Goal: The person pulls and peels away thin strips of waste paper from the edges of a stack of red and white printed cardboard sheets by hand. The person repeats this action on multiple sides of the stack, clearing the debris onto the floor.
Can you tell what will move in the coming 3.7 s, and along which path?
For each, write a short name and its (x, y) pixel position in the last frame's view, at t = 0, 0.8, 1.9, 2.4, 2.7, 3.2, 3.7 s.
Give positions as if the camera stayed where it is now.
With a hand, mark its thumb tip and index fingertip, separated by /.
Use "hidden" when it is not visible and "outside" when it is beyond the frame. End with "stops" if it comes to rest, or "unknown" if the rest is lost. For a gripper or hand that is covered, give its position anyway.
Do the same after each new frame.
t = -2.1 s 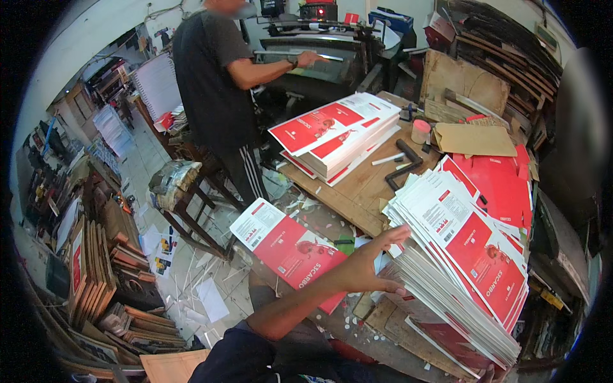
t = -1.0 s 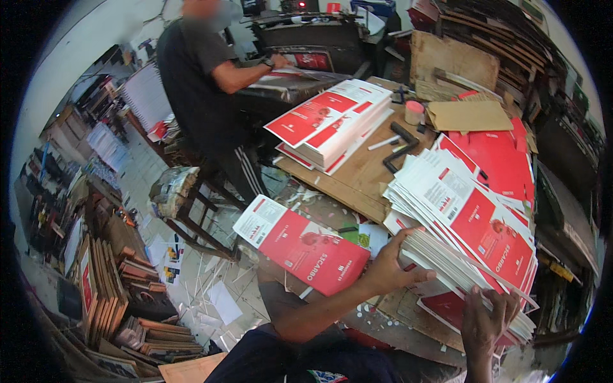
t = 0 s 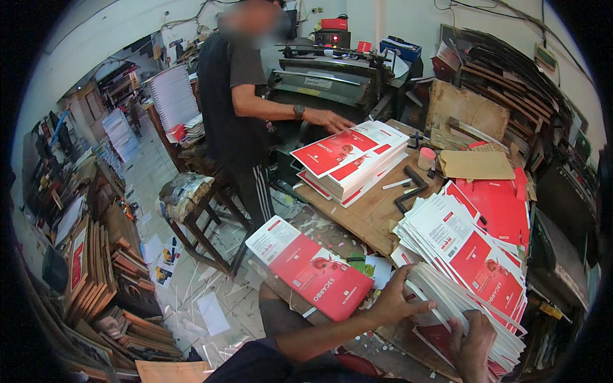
stack of red and white printed cardboard sheets: (460, 316) (456, 327) (448, 327) (451, 326) (448, 326) (441, 325) (439, 335)
bunch of white waste paper strips: hidden (446, 300) (496, 234) (494, 276) (526, 290) (468, 350) hidden
left hand: (431, 303)/(418, 268) (428, 309)/(417, 263) (424, 295)/(412, 270) (433, 290)/(415, 266) (426, 274)/(415, 261) (416, 266)/(406, 257) (409, 257)/(399, 246)
right hand: (457, 322)/(465, 319) (452, 330)/(463, 321) (507, 269)/(504, 276) (502, 316)/(504, 312) (521, 347)/(520, 347) (502, 363)/(515, 358) unknown

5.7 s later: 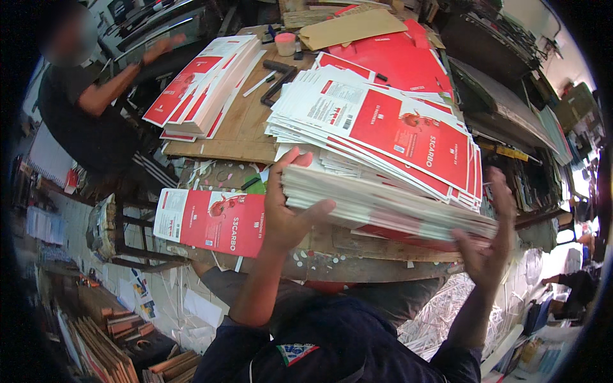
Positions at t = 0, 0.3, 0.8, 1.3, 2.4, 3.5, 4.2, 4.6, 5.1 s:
stack of red and white printed cardboard sheets: (388, 211) (383, 204) (383, 199) (397, 214) (393, 220) (434, 227) (422, 223) (408, 227) (384, 218)
thin white waste paper strip: hidden hidden (348, 165) (362, 144) (503, 303) hidden hidden hidden hidden
few thin white waste paper borders: hidden hidden hidden hidden hidden hidden (490, 234) (455, 213) (442, 209)
left hand: (337, 204)/(296, 152) (333, 185)/(298, 152) (337, 180)/(307, 149) (300, 175)/(282, 157) (297, 178)/(274, 156) (355, 235)/(371, 168) (391, 247)/(394, 192) (391, 244)/(412, 204) (402, 232)/(406, 210)
right hand: (451, 230)/(496, 178) (389, 208)/(389, 187) (396, 197)/(403, 185) (388, 188)/(397, 184) (558, 301)/(548, 307) (489, 247)/(474, 222) (486, 247)/(473, 243) (484, 238)/(472, 224) (470, 218)/(476, 216)

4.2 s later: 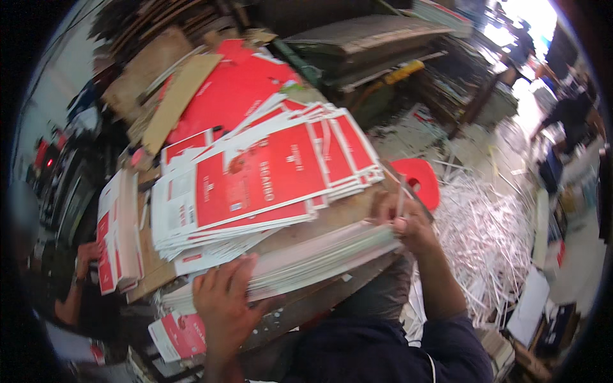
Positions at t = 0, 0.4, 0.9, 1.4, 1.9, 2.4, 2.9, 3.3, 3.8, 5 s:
stack of red and white printed cardboard sheets: (292, 263) (283, 273) (289, 256) (288, 256) (303, 243) (119, 295) (168, 239) (277, 251) (264, 259) (244, 264)
few thin white waste paper borders: (399, 203) (337, 217) (351, 197) (386, 203) (383, 236) (379, 259) hidden hidden hidden hidden
left hand: (282, 298)/(244, 257) (279, 297)/(260, 260) (287, 277)/(273, 258) (324, 273)/(317, 265) (275, 305)/(264, 275) (154, 267)/(143, 243) (186, 279)/(167, 250) (288, 275)/(270, 225) (263, 289)/(236, 244) (260, 279)/(216, 248)
right hand: (397, 226)/(387, 224) (386, 221)/(368, 210) (383, 186)/(391, 177) (429, 191)/(405, 184) (433, 169)/(421, 170) (479, 215)/(475, 226) (532, 224)/(546, 224) (369, 253)/(386, 185) (339, 255)/(361, 185) (271, 258)/(267, 250)

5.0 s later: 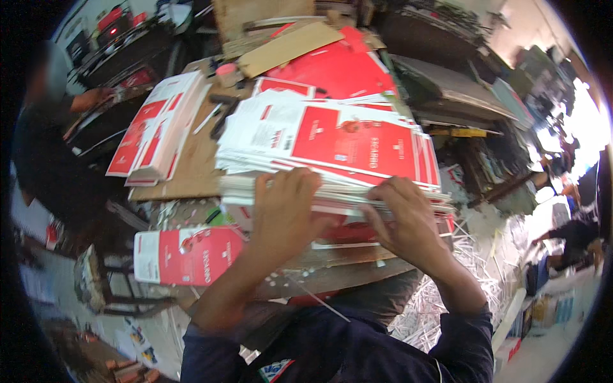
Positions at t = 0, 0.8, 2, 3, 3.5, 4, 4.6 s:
stack of red and white printed cardboard sheets: (337, 206) (350, 215) (319, 202) (334, 204) (351, 203) (363, 208) (216, 127)
bunch of white waste paper strips: hidden (318, 205) (360, 241) (327, 253) (366, 288) (371, 297) (408, 314)
left hand: (334, 228)/(316, 181) (319, 238)/(308, 195) (319, 236)/(314, 233) (318, 225)/(314, 189) (299, 217)/(300, 181) (289, 255)/(284, 212) (162, 182)/(170, 162)
right hand: (370, 210)/(374, 201) (344, 195)/(357, 205) (341, 221)/(343, 193) (374, 223)/(360, 175) (424, 259)/(427, 242) (420, 252)/(414, 249) (463, 290)/(459, 291)

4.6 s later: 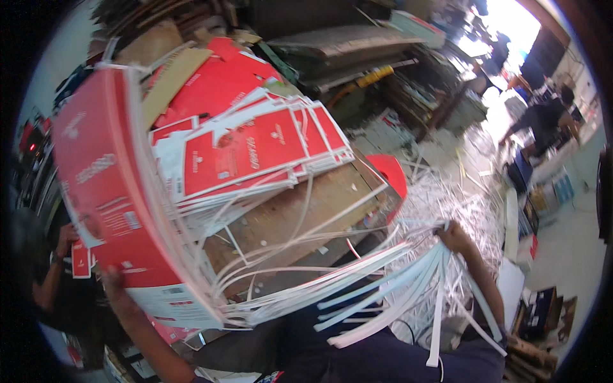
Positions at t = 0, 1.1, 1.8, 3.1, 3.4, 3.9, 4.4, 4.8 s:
stack of red and white printed cardboard sheets: (125, 201) (114, 193) (160, 194) (205, 189) (263, 218) (257, 229) (245, 232) (245, 236)
few white waste paper strips: hidden (250, 217) (271, 207) hidden hidden hidden hidden hidden
left hand: (107, 268)/(108, 247) (129, 287)/(126, 229) (167, 279)/(160, 235) (164, 266)/(134, 229) (241, 258)/(220, 217) (248, 255)/(217, 215) (246, 249)/(213, 217) (249, 252)/(212, 224)
right hand: (437, 230)/(435, 231) (232, 304)/(208, 250) (250, 252)/(255, 243) (453, 184)/(466, 155) (349, 219)/(368, 145) (338, 212)/(347, 148) (273, 212)/(272, 196) (262, 210)/(273, 204)

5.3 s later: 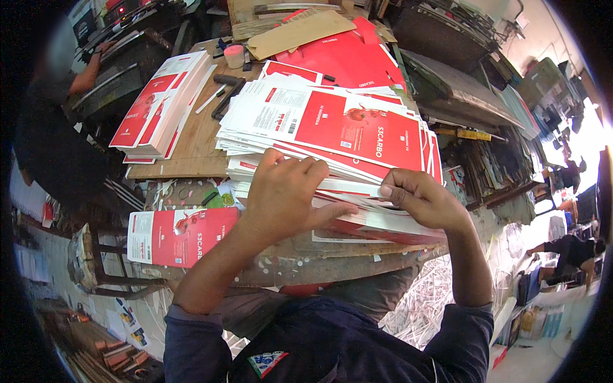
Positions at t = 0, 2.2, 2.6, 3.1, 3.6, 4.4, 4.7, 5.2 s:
stack of red and white printed cardboard sheets: (350, 215) (333, 240) (345, 232) (362, 229) (348, 153) (261, 137) (268, 135) (185, 142)
tangle of white waste paper strips: (350, 188) (368, 134) (386, 187) (379, 185) (411, 247) (407, 267) (389, 262) (348, 232)
left hand: (351, 219)/(321, 178) (320, 126)/(304, 112) (328, 232)/(326, 159) (320, 249)/(308, 219) (255, 216)/(237, 157) (228, 215)/(238, 174) (240, 213)/(242, 172) (166, 202)/(186, 169)
right hand: (382, 193)/(385, 198) (357, 257)/(353, 237) (341, 246)/(351, 225) (415, 250)/(428, 205) (466, 249)/(423, 215) (383, 254)/(392, 183) (349, 203)/(352, 199) (401, 249)/(408, 242)

